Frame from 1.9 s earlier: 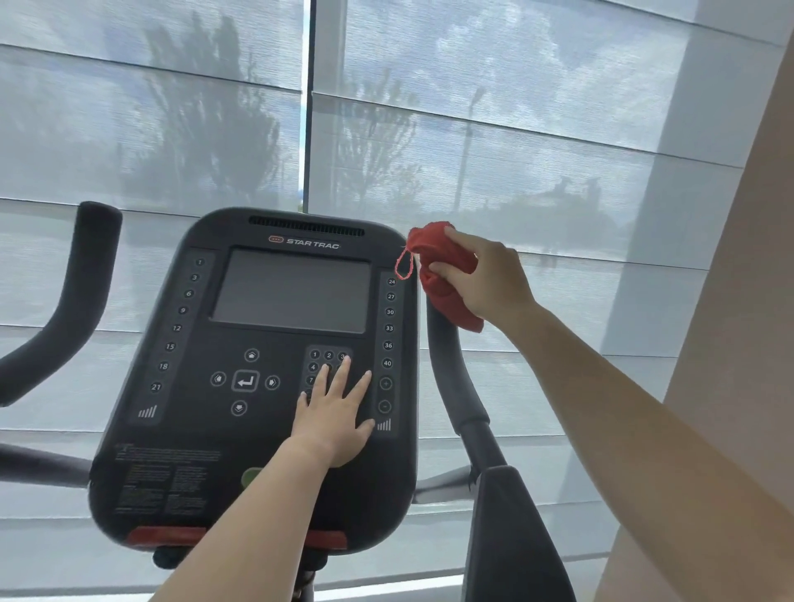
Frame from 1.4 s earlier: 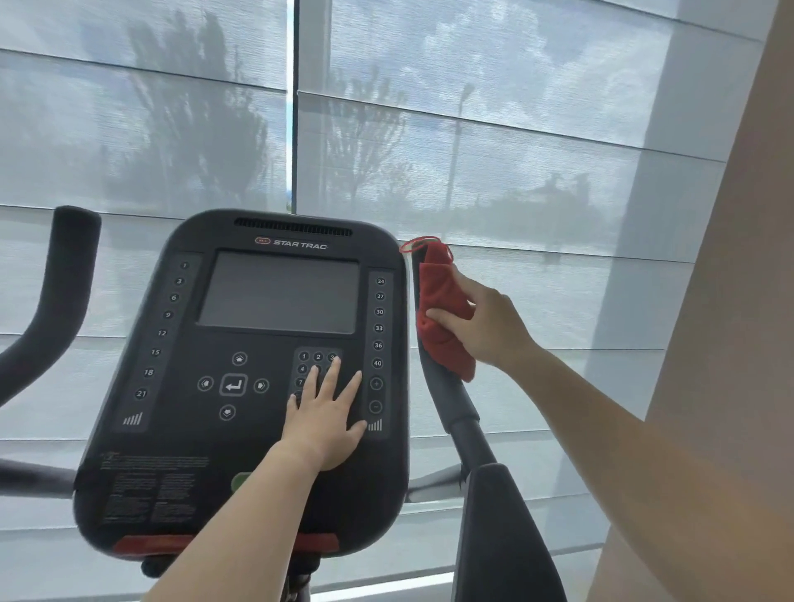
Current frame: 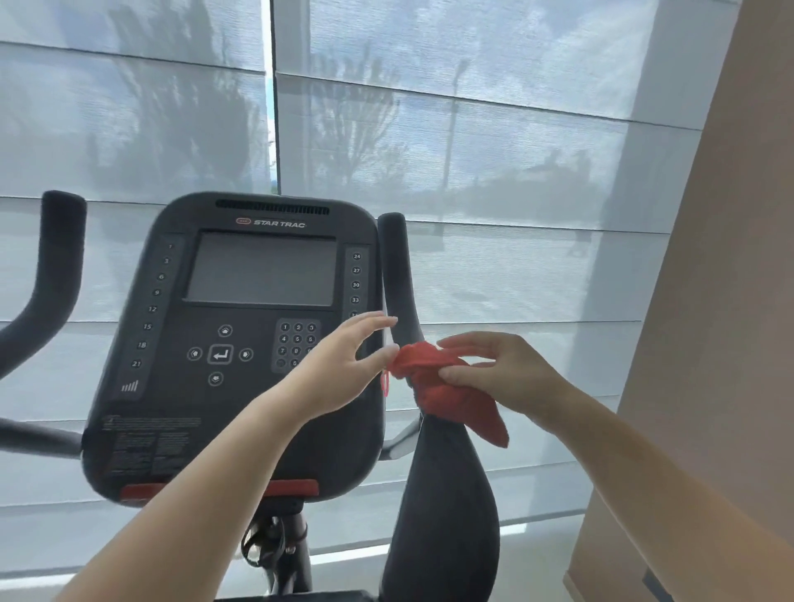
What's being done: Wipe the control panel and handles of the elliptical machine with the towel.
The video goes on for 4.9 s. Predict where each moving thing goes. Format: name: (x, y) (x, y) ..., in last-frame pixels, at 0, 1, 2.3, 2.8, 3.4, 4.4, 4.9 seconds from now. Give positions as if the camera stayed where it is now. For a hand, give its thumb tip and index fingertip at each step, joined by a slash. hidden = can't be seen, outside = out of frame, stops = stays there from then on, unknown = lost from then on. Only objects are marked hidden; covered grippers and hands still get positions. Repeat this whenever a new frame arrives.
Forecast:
red towel: (447, 391) (371, 286) (404, 311) (407, 329) (405, 330) (409, 398) (444, 382)
left hand: (397, 345)/(402, 315) (359, 273)/(364, 262) (397, 300)/(381, 277) (402, 318)/(391, 294) (400, 323)/(408, 307) (405, 375)/(416, 365) (443, 372)/(455, 357)
right hand: (438, 372)/(435, 346) (425, 237)/(415, 232) (405, 213)/(384, 197) (392, 226)/(378, 207) (394, 223)/(383, 204) (422, 224)/(405, 216) (521, 280)/(500, 275)

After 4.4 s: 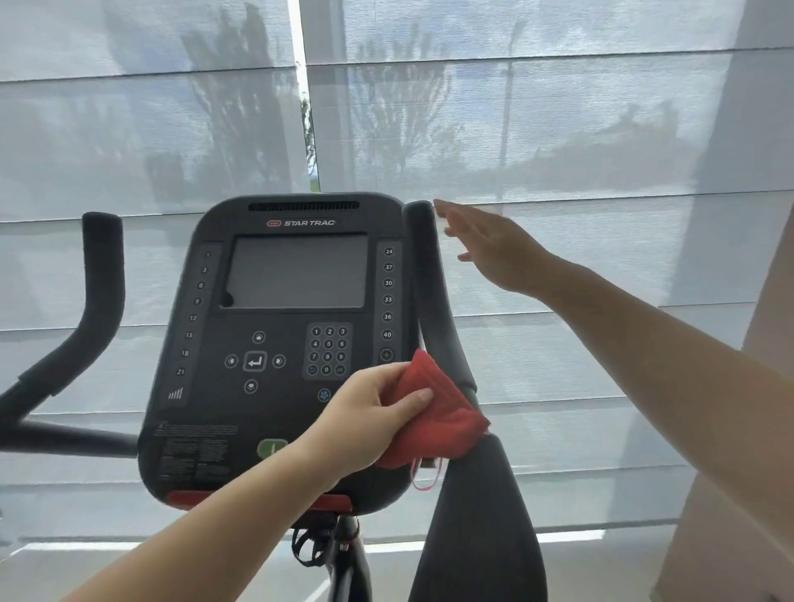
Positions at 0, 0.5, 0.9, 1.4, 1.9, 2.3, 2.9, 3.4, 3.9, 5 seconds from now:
red towel: (437, 420) (480, 400) (504, 479) (468, 498) (472, 492) (451, 487) (532, 483) (538, 554) (558, 566) (457, 555)
left hand: (432, 392)/(445, 380) (477, 389)/(493, 369) (510, 460)/(522, 412) (412, 512)/(417, 459) (389, 552)/(396, 531) (369, 590)/(373, 563) (359, 590)/(357, 568) (350, 576)/(353, 564) (336, 573)/(356, 562) (327, 601)/(354, 592)
right hand: (449, 212)/(432, 204) (577, 272)/(551, 266) (557, 320)/(526, 304) (448, 520)/(423, 447) (455, 511)/(439, 463) (447, 506)/(430, 455) (526, 482)/(506, 439) (537, 578)/(509, 502) (552, 560)/(526, 506) (447, 592)/(424, 542)

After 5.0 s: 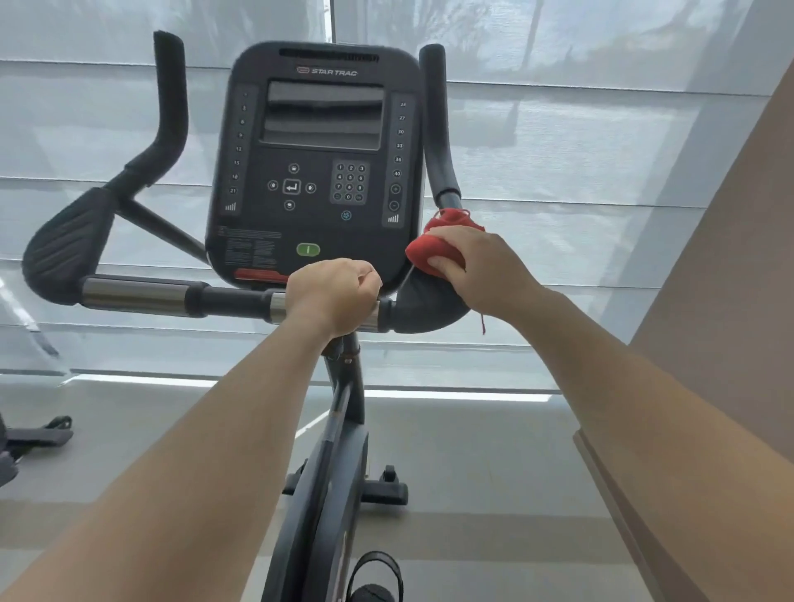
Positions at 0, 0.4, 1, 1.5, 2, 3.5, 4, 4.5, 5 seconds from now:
red towel: (437, 245) (438, 264) (456, 197) (428, 226) (407, 254) (462, 287) (435, 297) (437, 291) (422, 303)
left hand: (363, 272)/(375, 284) (363, 269)/(378, 278) (363, 265)/(375, 275) (364, 268)/(363, 275) (349, 263)/(346, 281) (339, 272)/(352, 286) stops
right hand: (430, 258)/(419, 242) (433, 273)/(419, 253) (449, 190)/(440, 173) (425, 227)/(423, 212) (395, 248)/(403, 255) (467, 283)/(472, 258) (433, 311)/(433, 279) (432, 302)/(433, 270) (423, 304)/(415, 277)

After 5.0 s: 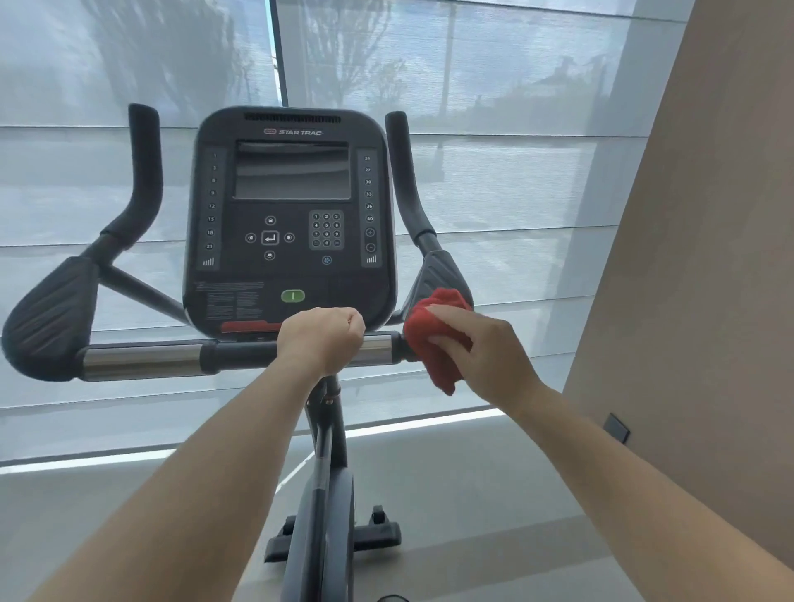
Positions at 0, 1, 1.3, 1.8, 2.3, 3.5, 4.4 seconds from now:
red towel: (432, 333) (353, 344) (325, 340) (321, 345) (277, 351) (316, 348) (336, 351)
left hand: (347, 314)/(355, 330) (274, 313)/(272, 339) (273, 313)/(276, 337) (272, 316)/(267, 343) (221, 326)/(225, 347) (225, 329)/(229, 343) (223, 329)/(232, 345)
right hand: (433, 333)/(423, 311) (347, 344)/(350, 323) (320, 321)/(336, 323) (319, 334)/(329, 321) (272, 348)/(280, 325) (310, 338)/(325, 319) (334, 351)/(340, 319)

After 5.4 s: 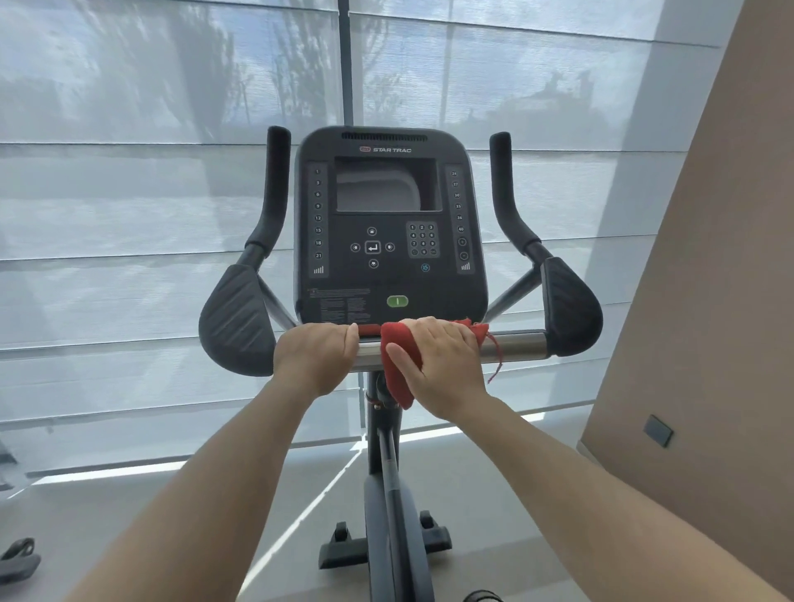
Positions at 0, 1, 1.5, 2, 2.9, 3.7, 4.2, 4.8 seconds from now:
red towel: (399, 351) (495, 345) (488, 351) (481, 351) (520, 348) (474, 354) (502, 351) (431, 354)
left hand: (353, 322)/(346, 337) (350, 324)/(343, 342) (352, 325)/(346, 337) (348, 325)/(343, 344) (350, 325)/(341, 348) (346, 328)/(342, 347) (351, 327)/(344, 345) (337, 319)/(338, 325)
right hand: (392, 342)/(398, 328) (494, 344)/(494, 326) (483, 367)/(478, 328) (471, 371)/(466, 331) (516, 366)/(504, 326) (464, 362)/(459, 324) (488, 345)/(487, 324) (416, 337)/(420, 326)

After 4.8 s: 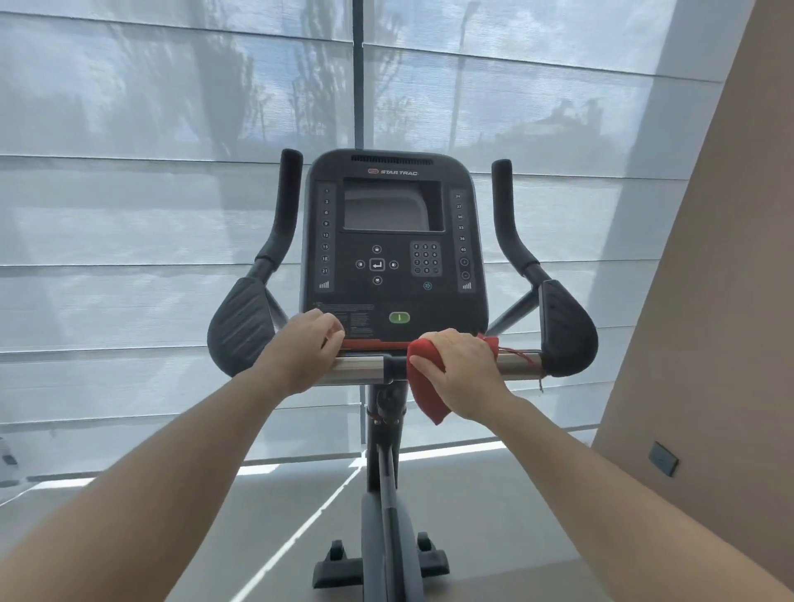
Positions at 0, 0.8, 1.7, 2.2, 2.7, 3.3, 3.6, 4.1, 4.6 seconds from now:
red towel: (427, 370) (361, 362) (361, 369) (354, 363) (304, 364) (277, 358) (309, 358) (329, 363) (302, 380)
left hand: (338, 332)/(339, 339) (296, 351)/(298, 355) (297, 351)/(301, 355) (291, 311)/(306, 307) (295, 318)/(275, 342) (278, 310)/(277, 338) (290, 310)/(267, 334) (291, 318)/(273, 339) (285, 318)/(279, 339)
right hand: (413, 353)/(417, 342) (351, 341)/(368, 339) (349, 351)/(364, 340) (340, 344)/(362, 327) (299, 343)/(317, 334) (273, 342)/(295, 336) (305, 339)/(330, 330) (324, 345)/(339, 338) (290, 390)/(296, 346)

